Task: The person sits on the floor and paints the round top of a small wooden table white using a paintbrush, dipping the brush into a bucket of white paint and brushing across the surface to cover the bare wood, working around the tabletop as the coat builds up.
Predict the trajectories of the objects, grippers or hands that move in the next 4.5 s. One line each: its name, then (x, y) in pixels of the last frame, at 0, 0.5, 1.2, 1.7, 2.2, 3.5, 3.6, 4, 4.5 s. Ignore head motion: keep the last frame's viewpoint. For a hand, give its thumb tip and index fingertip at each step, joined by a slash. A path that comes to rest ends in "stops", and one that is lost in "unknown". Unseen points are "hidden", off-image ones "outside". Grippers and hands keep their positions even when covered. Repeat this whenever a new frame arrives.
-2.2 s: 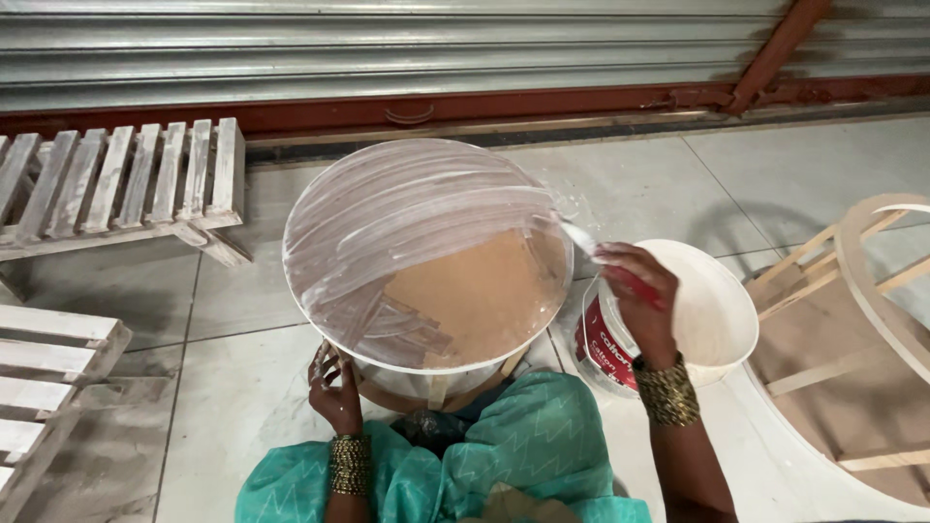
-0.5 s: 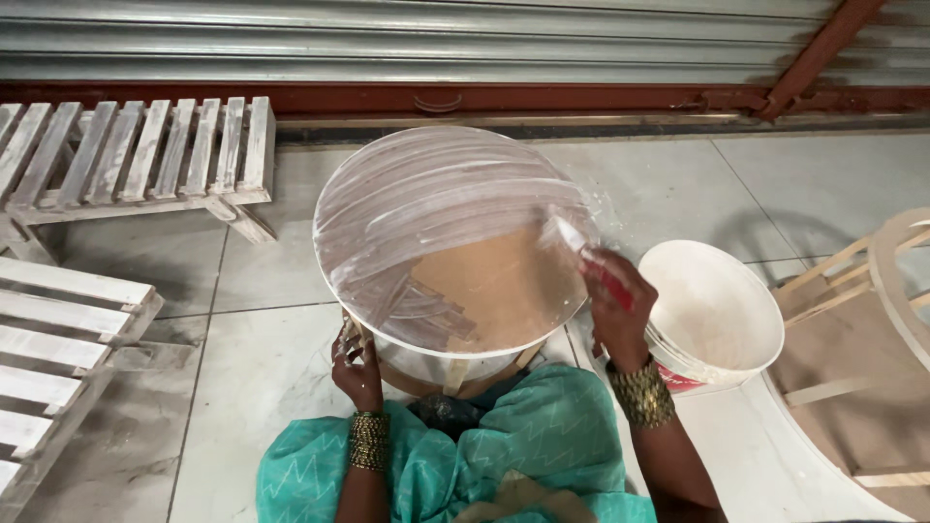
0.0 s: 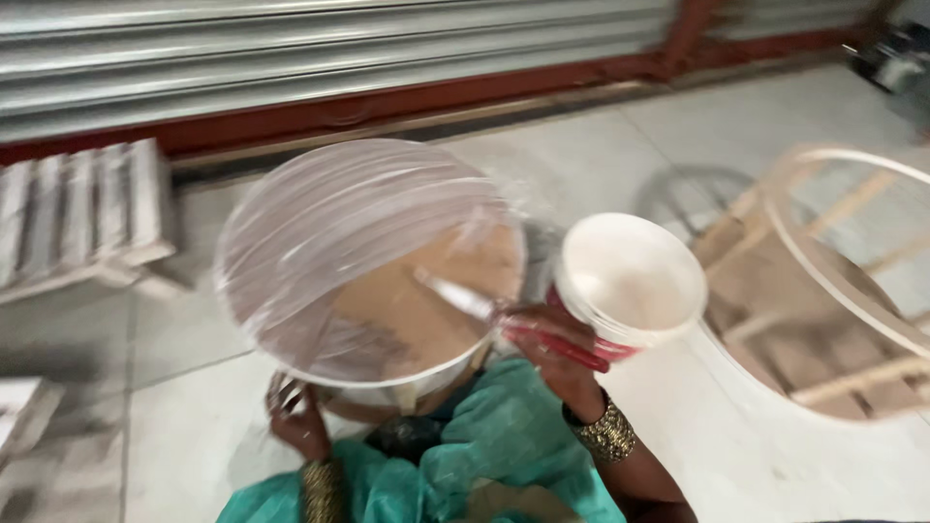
red-handled paintbrush: (503, 317) (673, 305) (615, 260) (629, 264) (699, 330) (689, 342) (690, 343) (693, 318) (442, 265)
left hand: (306, 380)/(279, 368) (295, 390)/(270, 379) (287, 390)/(265, 384) (289, 388)/(267, 383) (296, 388)/(271, 373) (307, 384)/(278, 366) (307, 383)/(278, 367) (309, 376)/(282, 363) (318, 372)/(294, 366)
right hand: (506, 333)/(507, 317) (667, 301)/(670, 299) (605, 260)/(615, 257) (642, 255)/(640, 251) (753, 366)/(744, 363) (696, 355)/(705, 353) (695, 356)/(706, 355) (713, 330)/(706, 328) (465, 263)/(467, 253)

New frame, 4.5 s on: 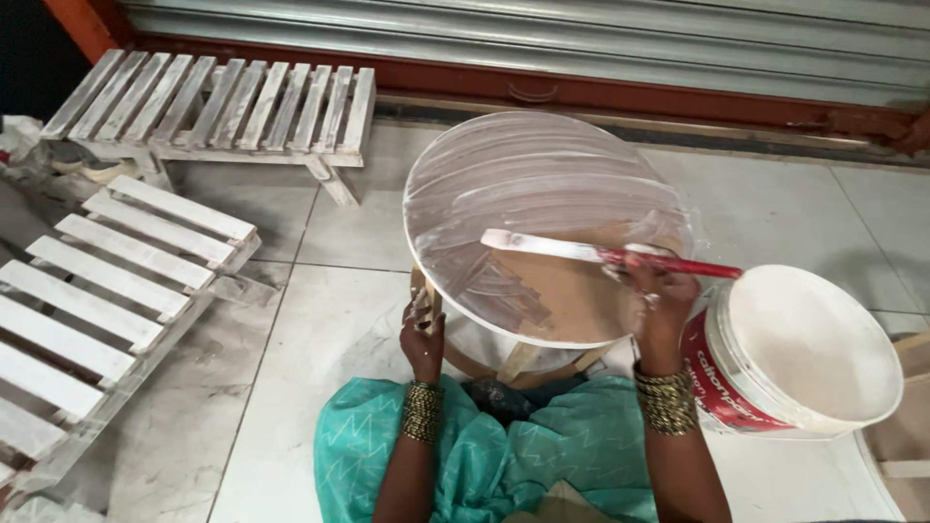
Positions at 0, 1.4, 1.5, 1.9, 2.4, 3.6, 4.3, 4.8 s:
red-handled paintbrush: (607, 256) (501, 219) (502, 222) (653, 231) (557, 204) (542, 198) (758, 211) (772, 209)
right hand: (634, 262)/(639, 253) (503, 223)/(509, 209) (507, 221)/(514, 209) (656, 232)/(668, 222) (564, 206)/(566, 193) (549, 200)/(553, 188) (762, 213)/(776, 203) (759, 210)/(775, 202)

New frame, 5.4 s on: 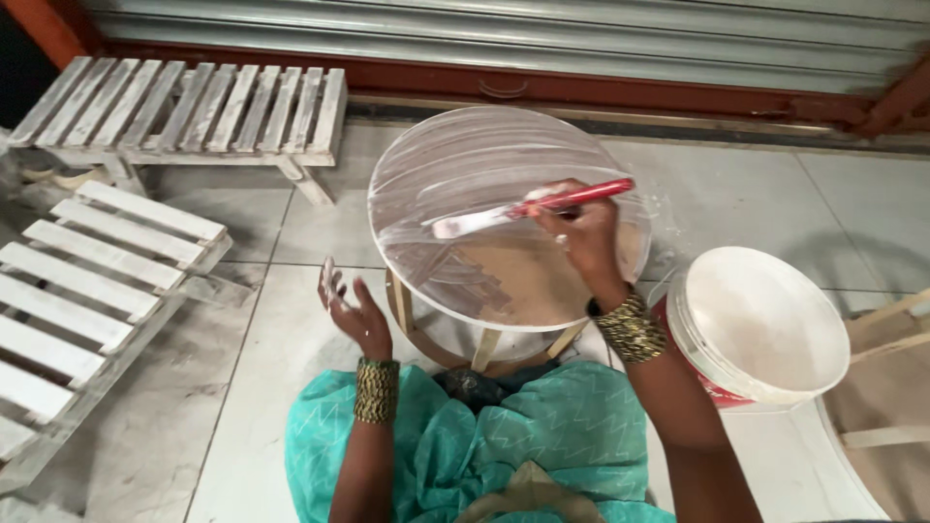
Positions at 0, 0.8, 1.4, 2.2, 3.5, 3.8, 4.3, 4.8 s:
red-handled paintbrush: (529, 208) (633, 206) (522, 199) (596, 204) (721, 198) (682, 225) (694, 294) (661, 305)
left hand: (357, 275)/(329, 261) (491, 265)/(488, 255) (551, 340)/(564, 310) (549, 345)/(558, 313) (548, 336)/(559, 301) (549, 331)/(560, 296) (553, 320)/(558, 279) (550, 316)/(556, 274)
right hand: (532, 211)/(538, 198) (631, 204)/(640, 194) (520, 201)/(528, 191) (600, 204)/(604, 191) (709, 196)/(721, 192) (672, 218)/(689, 223) (696, 295)/(711, 297) (662, 309)/(672, 304)

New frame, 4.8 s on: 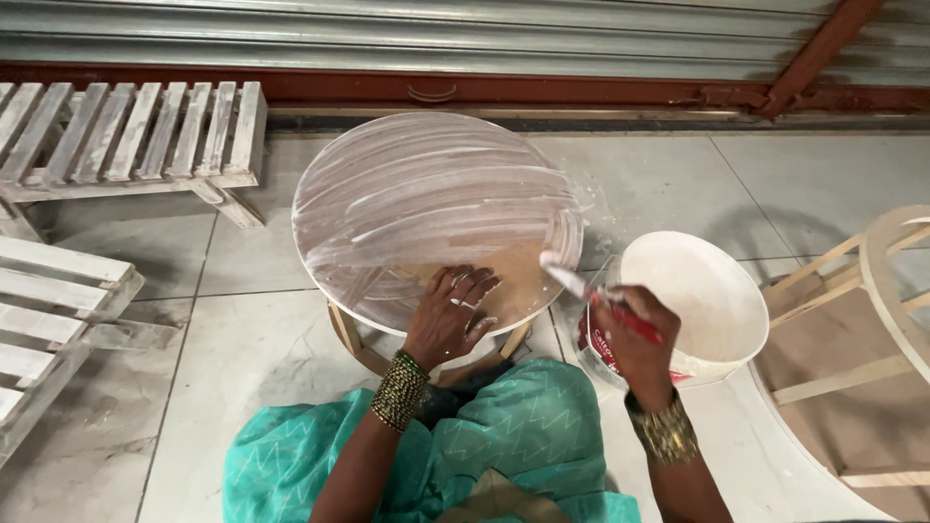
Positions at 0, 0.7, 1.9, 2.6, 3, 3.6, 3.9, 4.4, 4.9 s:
red-handled paintbrush: (597, 298) (616, 320) (610, 290) (567, 325) (730, 352) (674, 299) (644, 301) (737, 319) (749, 402)
left hand: (494, 321)/(495, 277) (488, 314)/(488, 267) (474, 295)/(466, 253) (472, 291)/(459, 249) (471, 294)/(459, 250) (459, 304)/(443, 263) (456, 310)/(441, 267) (459, 307)/(444, 266) (465, 303)/(453, 259)
right hand: (598, 301)/(607, 295) (617, 327)/(625, 317) (614, 316)/(620, 298) (580, 356)/(568, 348) (693, 351)/(702, 337) (665, 301)/(666, 299) (644, 299)/(638, 306) (746, 334)/(747, 318) (755, 416)/(765, 415)

